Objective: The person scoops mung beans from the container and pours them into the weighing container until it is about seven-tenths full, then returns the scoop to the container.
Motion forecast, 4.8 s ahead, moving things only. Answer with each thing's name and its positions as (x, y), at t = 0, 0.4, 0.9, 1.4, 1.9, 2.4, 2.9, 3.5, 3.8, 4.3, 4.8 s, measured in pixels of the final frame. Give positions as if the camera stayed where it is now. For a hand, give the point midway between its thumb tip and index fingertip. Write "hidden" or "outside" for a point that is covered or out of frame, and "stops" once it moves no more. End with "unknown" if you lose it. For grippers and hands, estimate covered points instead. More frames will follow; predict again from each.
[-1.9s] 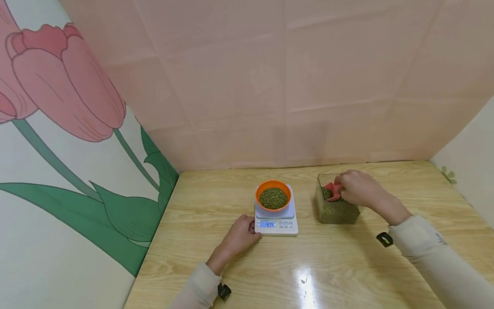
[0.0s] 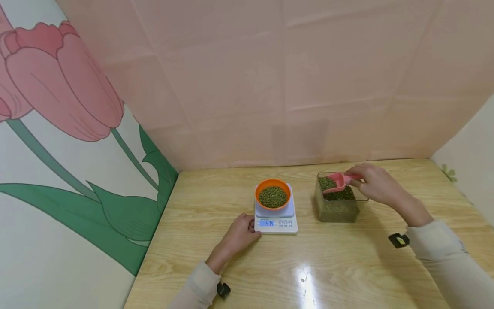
pink plastic scoop: (337, 182) (338, 182) (341, 180) (343, 179) (346, 177) (347, 173) (342, 170) (333, 168) (330, 167) (322, 166) (314, 167)
right hand: (355, 178) (356, 179) (360, 176) (363, 176) (368, 174) (369, 171) (363, 168) (353, 166) (350, 166) (341, 165) (333, 164)

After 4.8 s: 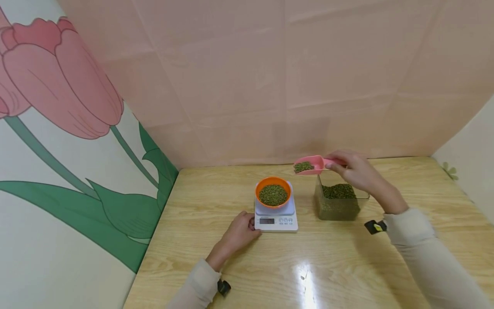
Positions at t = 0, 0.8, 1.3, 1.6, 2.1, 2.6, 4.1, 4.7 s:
pink plastic scoop: (315, 165) (305, 168) (300, 169) (296, 174) (295, 177) (295, 178) (289, 180) (289, 180)
right hand: (334, 163) (324, 166) (319, 168) (315, 172) (313, 175) (313, 175) (307, 176) (307, 176)

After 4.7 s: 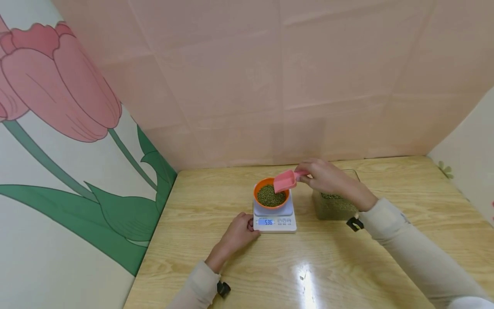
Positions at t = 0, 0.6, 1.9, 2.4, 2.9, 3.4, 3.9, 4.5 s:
pink plastic scoop: (287, 180) (292, 177) (327, 167) (339, 169) (345, 176) (341, 182) (340, 185) (336, 186)
right hand: (304, 176) (311, 173) (348, 166) (361, 167) (365, 172) (361, 178) (360, 184) (355, 187)

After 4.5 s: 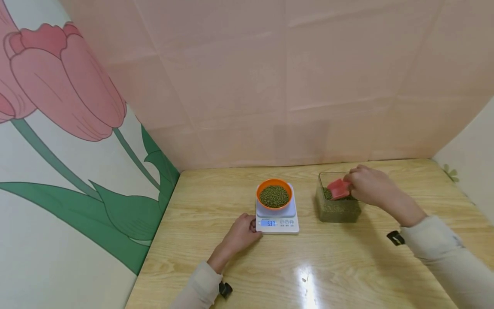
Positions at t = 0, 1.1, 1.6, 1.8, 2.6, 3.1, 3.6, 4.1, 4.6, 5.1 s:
pink plastic scoop: (340, 188) (335, 189) (335, 190) (335, 189) (335, 187) (336, 184) (338, 182) (340, 181) (343, 179) (346, 177)
right hand: (359, 188) (354, 189) (353, 189) (351, 190) (349, 185) (352, 181) (355, 179) (358, 178) (364, 178) (367, 176)

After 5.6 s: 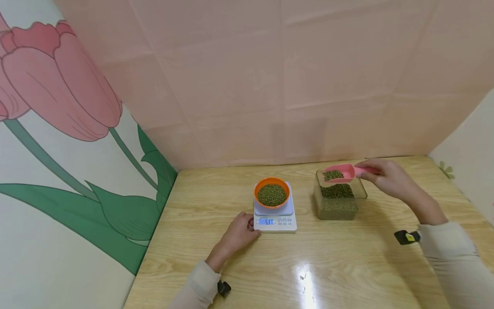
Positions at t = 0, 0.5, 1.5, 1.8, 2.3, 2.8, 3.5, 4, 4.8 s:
pink plastic scoop: (345, 173) (340, 168) (318, 166) (314, 165) (303, 168) (294, 175) (290, 179) stops
right hand: (367, 171) (362, 167) (337, 164) (332, 164) (322, 166) (312, 172) (308, 175) stops

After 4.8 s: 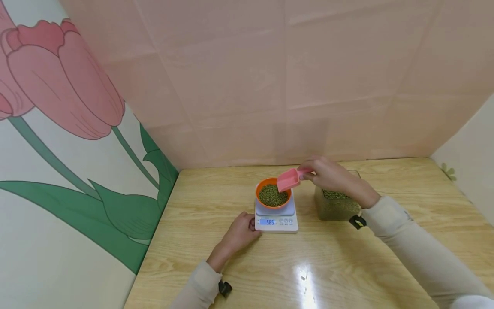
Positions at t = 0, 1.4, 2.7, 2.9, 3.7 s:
pink plastic scoop: (291, 179) (313, 168) (345, 173) (345, 181) (337, 190)
right hand: (309, 174) (332, 165) (367, 170) (366, 177) (357, 192)

